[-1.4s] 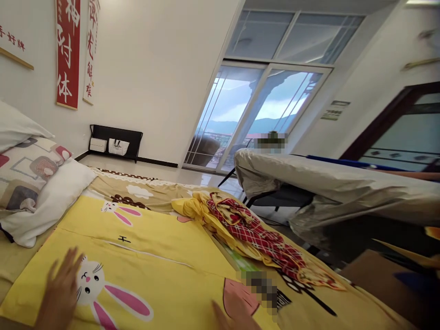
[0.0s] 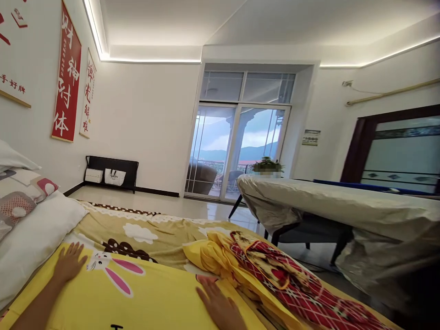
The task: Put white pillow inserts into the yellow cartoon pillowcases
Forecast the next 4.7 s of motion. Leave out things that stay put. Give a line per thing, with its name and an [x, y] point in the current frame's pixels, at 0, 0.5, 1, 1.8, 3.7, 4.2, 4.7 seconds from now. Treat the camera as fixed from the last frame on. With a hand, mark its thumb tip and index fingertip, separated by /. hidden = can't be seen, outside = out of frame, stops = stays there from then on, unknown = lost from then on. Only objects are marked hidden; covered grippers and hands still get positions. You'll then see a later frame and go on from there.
yellow bunny pillowcase: [134, 301] [135, 309] outside outside outside stops
white pillow insert: [14, 156] [14, 156] [14, 156] [14, 156] outside outside outside
left hand: [85, 257]/[82, 246] [82, 253]/[78, 243] [96, 295]/[102, 292] [135, 303]/[131, 288] outside outside outside

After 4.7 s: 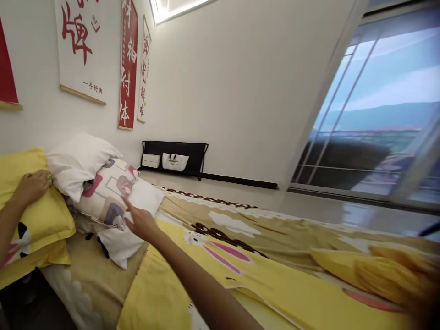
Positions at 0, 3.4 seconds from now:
white pillow insert: [81, 160] outside
left hand: [50, 180]/[49, 175] [196, 234]/[198, 231]

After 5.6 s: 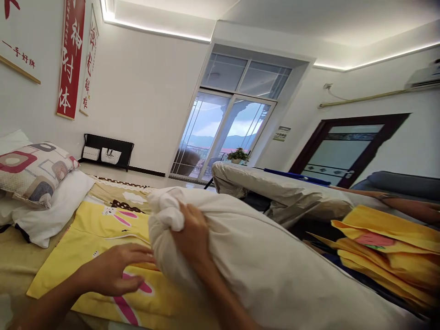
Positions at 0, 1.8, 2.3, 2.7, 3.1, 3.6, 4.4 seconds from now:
yellow bunny pillowcase: [100, 247] [109, 264] [110, 255] [98, 248] [103, 247] [100, 251] [98, 237]
white pillow insert: [254, 266] [247, 264] [223, 241] [208, 242] [206, 249] [206, 251] [197, 239]
left hand: [142, 287]/[158, 270] [119, 237]/[119, 237] [119, 235]/[117, 235] [119, 227]/[117, 230] [115, 222]/[116, 218] [117, 228]/[116, 234] [129, 216]/[129, 215]
right hand: [177, 217]/[173, 204] [152, 234]/[152, 234] [149, 215]/[143, 215] [129, 243]/[121, 242] [124, 232]/[124, 227] [125, 238]/[120, 227] [131, 233]/[130, 234]

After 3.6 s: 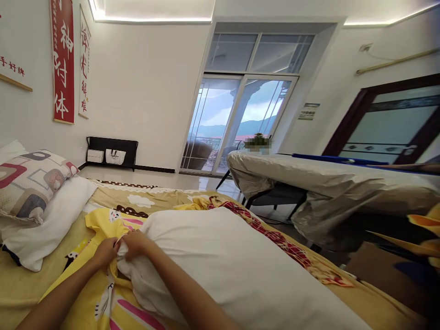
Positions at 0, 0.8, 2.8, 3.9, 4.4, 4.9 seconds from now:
yellow bunny pillowcase: [100, 270] [97, 253] [121, 309] [104, 277] [107, 285] [101, 277]
white pillow insert: [230, 270] [217, 254] [224, 260] [237, 269] [223, 264] [226, 264]
left hand: [119, 241]/[118, 248] [131, 227]/[132, 225] [137, 280]/[138, 282] [131, 224]/[133, 222] [130, 224]/[134, 218] [129, 222]/[129, 220]
right hand: [127, 254]/[122, 240] [134, 247]/[133, 248] [137, 262]/[126, 252] [149, 247]/[145, 247] [133, 254]/[128, 249] [134, 256]/[132, 258]

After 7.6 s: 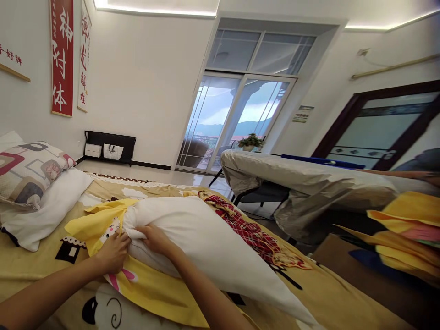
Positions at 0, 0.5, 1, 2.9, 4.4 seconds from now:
yellow bunny pillowcase: [120, 257] [114, 243] [87, 252] [102, 195] [97, 199]
white pillow insert: [206, 243] [198, 248] [189, 254] [171, 240] [165, 228]
left hand: [125, 262]/[126, 253] [160, 268]/[158, 264] [134, 282]/[130, 284] [129, 203]/[130, 205] [102, 227]/[101, 221]

